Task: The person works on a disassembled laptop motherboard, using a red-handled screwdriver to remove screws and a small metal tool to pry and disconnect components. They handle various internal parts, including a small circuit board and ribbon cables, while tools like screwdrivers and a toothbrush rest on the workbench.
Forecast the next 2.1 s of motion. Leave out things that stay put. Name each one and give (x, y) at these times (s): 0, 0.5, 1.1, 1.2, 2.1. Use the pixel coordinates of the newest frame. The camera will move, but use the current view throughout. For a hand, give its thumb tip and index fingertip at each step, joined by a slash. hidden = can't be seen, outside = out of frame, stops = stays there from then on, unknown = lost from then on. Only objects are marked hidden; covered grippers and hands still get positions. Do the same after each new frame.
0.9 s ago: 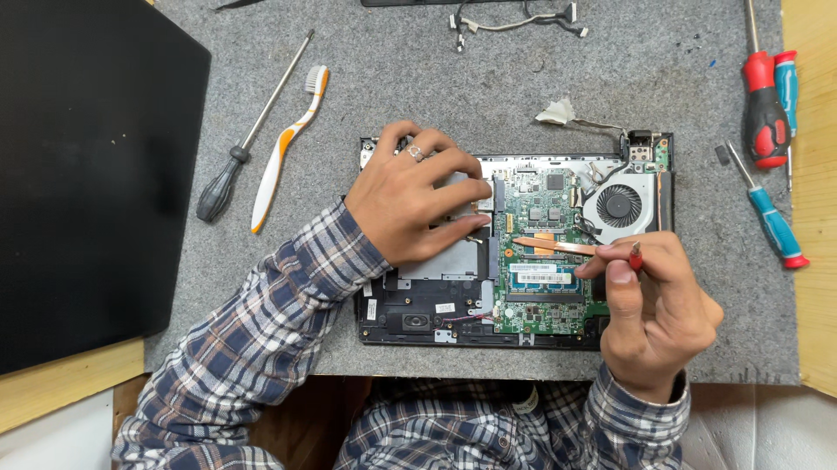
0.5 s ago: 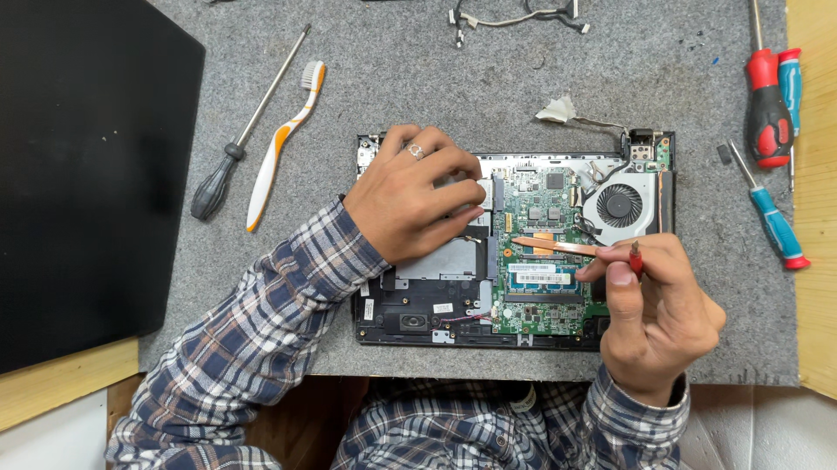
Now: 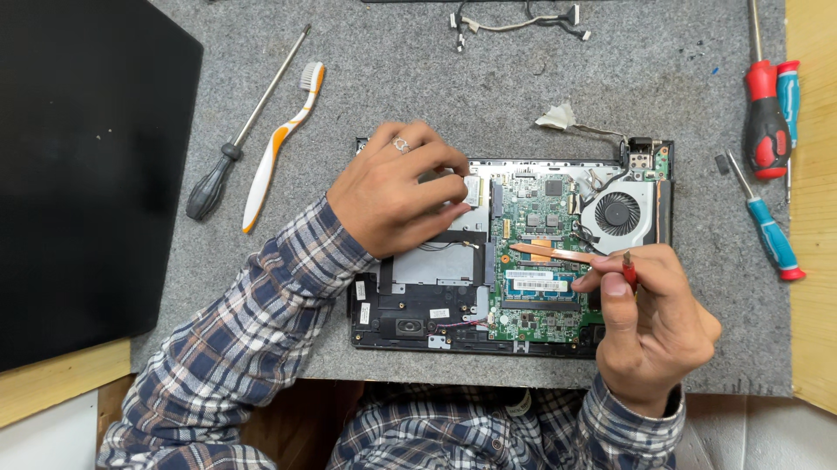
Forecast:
small white-labeled wireless card: (468, 191) (431, 106) (419, 91) (420, 91) (411, 90)
slim red precision screwdriver: (629, 272) (625, 271) (621, 266) (623, 266) (550, 103)
left hand: (470, 198)/(452, 193) (430, 119)/(407, 119) (415, 105)/(411, 95) (415, 107)/(411, 96) (386, 118)/(390, 120)
right hand: (619, 270)/(609, 265) (616, 273)/(611, 267) (614, 269)/(609, 263) (612, 268)/(605, 262) (549, 120)/(539, 123)

